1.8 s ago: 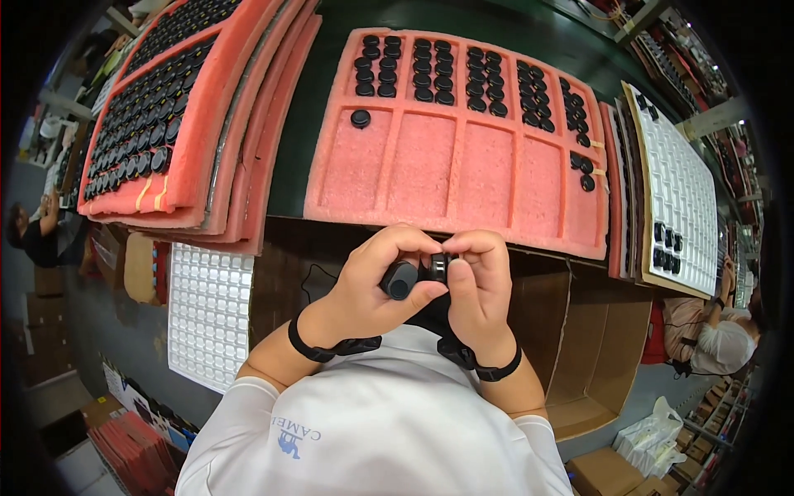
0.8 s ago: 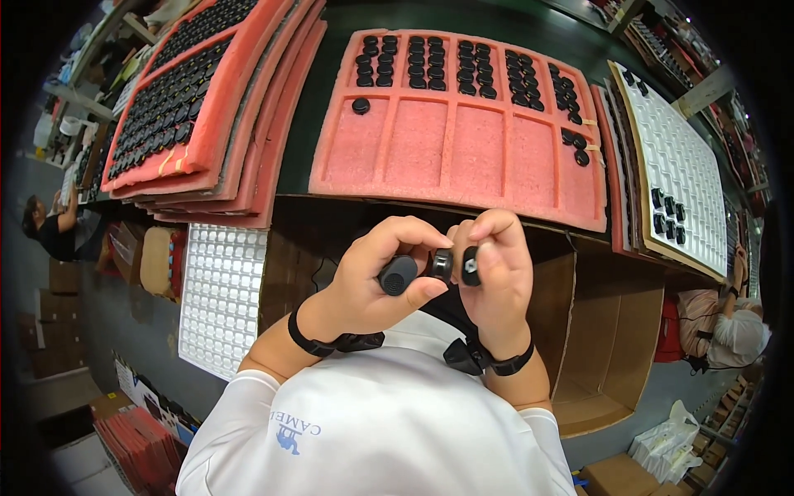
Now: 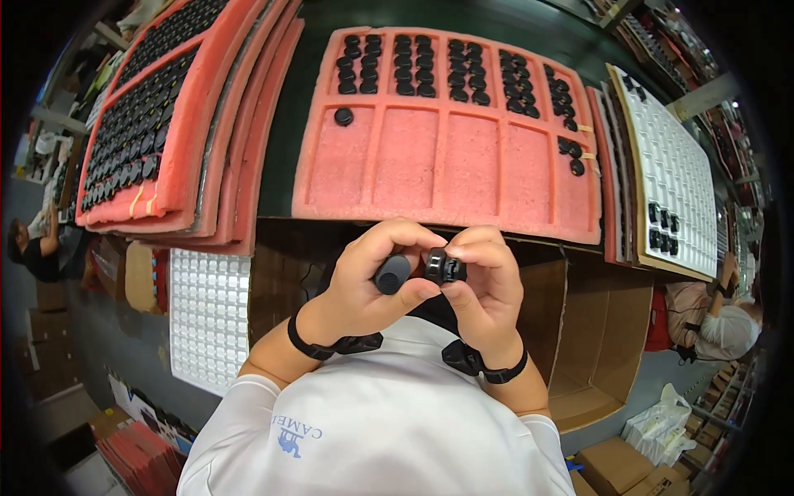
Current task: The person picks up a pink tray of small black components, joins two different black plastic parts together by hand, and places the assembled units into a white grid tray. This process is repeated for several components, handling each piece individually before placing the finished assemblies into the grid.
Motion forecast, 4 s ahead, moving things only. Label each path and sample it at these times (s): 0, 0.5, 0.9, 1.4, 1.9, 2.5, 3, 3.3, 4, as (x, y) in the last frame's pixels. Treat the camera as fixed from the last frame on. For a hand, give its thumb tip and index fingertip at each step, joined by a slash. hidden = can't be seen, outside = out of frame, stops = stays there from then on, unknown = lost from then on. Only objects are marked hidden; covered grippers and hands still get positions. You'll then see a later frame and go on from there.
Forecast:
small round black plastic component: (437, 265) (603, 221) (697, 229) (680, 223) stops
dark cylindrical hand tool: (392, 275) (382, 228) (393, 217) (388, 216) (401, 222) (427, 213) (373, 219) (317, 230) (337, 228)
small round black plastic component: (344, 118) (344, 118) (344, 118) (344, 118) (344, 118) (344, 118) (344, 118) (337, 120) (365, 204)
left hand: (436, 304)/(429, 238) (420, 237)/(414, 205) (426, 222)/(423, 208) (420, 220)/(416, 210) (435, 232)/(429, 215) (424, 221)/(436, 205) (366, 213)/(386, 203) (318, 213)/(331, 213) (346, 206)/(364, 199)
right hand: (438, 288)/(451, 256) (581, 243)/(591, 225) (686, 237)/(690, 233) (676, 232)/(679, 230) (681, 244)/(682, 235) (521, 209)/(509, 174) (380, 187)/(365, 174) (344, 129)/(351, 120) (364, 214)/(366, 193)

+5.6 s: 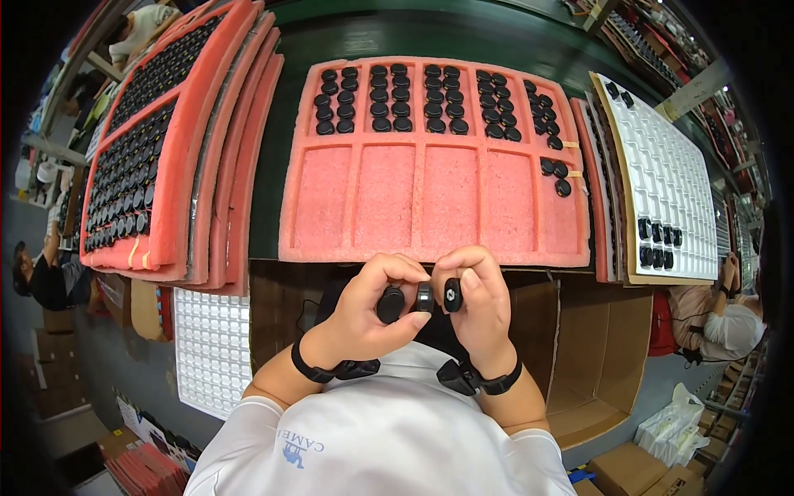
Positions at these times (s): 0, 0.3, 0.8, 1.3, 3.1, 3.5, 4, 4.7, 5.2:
dark cylindrical hand tool: (391, 304) (390, 302) (382, 300) (375, 300) (369, 272) (388, 265) (384, 266) (318, 253) (298, 257)
small round black plastic component: (424, 298) (424, 295) (415, 292) (409, 290) (677, 261) stops
small round black plastic component: (382, 125) (382, 125) (382, 125) (382, 125) (382, 125) (382, 125) (382, 125) (382, 125) (365, 143)
black cap with white logo: (453, 295) (438, 290) (446, 291) (423, 287) hidden hidden hidden hidden hidden
left hand: (424, 319)/(421, 280) (423, 316)/(416, 277) (415, 313)/(411, 274) (411, 312)/(404, 271) (391, 270)/(394, 254) (388, 263)/(400, 249) (399, 279)/(391, 233) (325, 251)/(333, 237) (308, 249)/(317, 240)
right hand: (441, 284)/(433, 264) (442, 285)/(434, 267) (460, 273)/(437, 267) (434, 298)/(435, 268) (677, 269)/(678, 265) (667, 275)/(675, 261) (452, 252)/(438, 231) (393, 142)/(395, 134) (369, 145)/(368, 135)

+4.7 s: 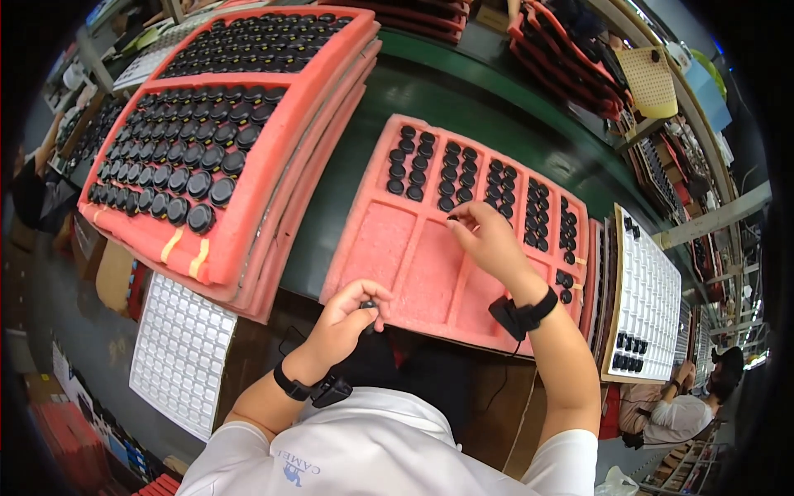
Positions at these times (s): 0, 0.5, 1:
dark cylindrical hand tool: (368, 310) (344, 307) (400, 337)
small round black plastic component: (447, 205) (437, 221) (430, 341)
left hand: (376, 310)/(388, 299) (357, 302)/(368, 296) (425, 347)/(432, 325)
right hand: (455, 226)/(457, 218) (441, 225)/(443, 215) (438, 354)/(444, 336)

